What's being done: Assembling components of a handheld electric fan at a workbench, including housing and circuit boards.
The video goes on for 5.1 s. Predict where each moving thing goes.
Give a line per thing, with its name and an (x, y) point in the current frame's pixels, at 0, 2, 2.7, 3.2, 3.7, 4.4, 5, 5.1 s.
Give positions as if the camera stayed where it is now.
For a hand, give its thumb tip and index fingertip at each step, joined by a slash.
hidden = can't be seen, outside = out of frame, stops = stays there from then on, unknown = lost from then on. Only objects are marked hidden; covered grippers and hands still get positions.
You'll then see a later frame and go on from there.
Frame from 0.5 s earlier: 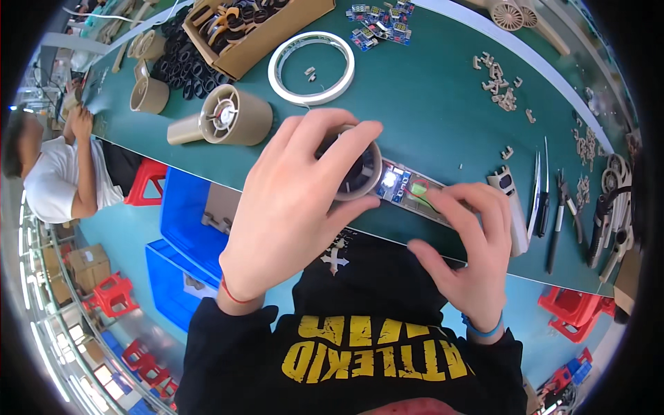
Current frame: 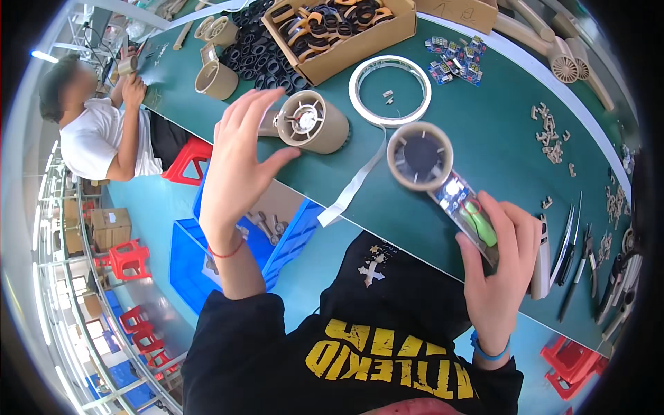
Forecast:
open beige fan with circuit board and green battery: (444, 189) (442, 162) stops
assembled beige handheld fan: (293, 122) (268, 231) (448, 220) (452, 209) (469, 209) (479, 208) stops
small black switch piece: hidden hidden (468, 260) (482, 248) (470, 247) (478, 237) (472, 241) (471, 239)
left hand: (295, 146)/(286, 95) (203, 211)/(251, 154) (441, 203)/(474, 168) (447, 206)/(476, 171) (464, 224)/(483, 166) (472, 225)/(490, 165) stops
right hand: (466, 242)/(483, 200) (382, 222)/(379, 200) (467, 273)/(481, 252) (474, 262)/(497, 239) (474, 255)/(474, 247) (488, 247)/(483, 241) (480, 250)/(478, 241) (480, 248)/(480, 237)

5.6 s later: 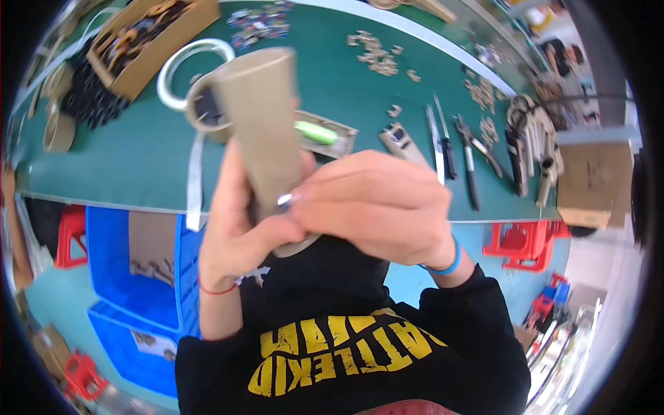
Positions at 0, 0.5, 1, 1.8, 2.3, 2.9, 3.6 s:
assembled beige handheld fan: (270, 156) (267, 202) (309, 182) (330, 199) (335, 222) (335, 207) (269, 189)
metal tweezers: (436, 143) (435, 157) (464, 138) hidden hidden hidden (440, 121)
left hand: (305, 220)/(278, 116) (266, 221)/(300, 155) (283, 209)/(313, 152) (324, 246)/(330, 171) (327, 225)/(328, 177) (321, 234)/(330, 182) (284, 211)/(302, 176)
right hand: (327, 217)/(308, 205) (435, 139)/(443, 135) (475, 153)/(457, 138) (368, 203)/(347, 197) (354, 211)/(336, 209) (381, 240)/(357, 210) (445, 140)/(440, 117)

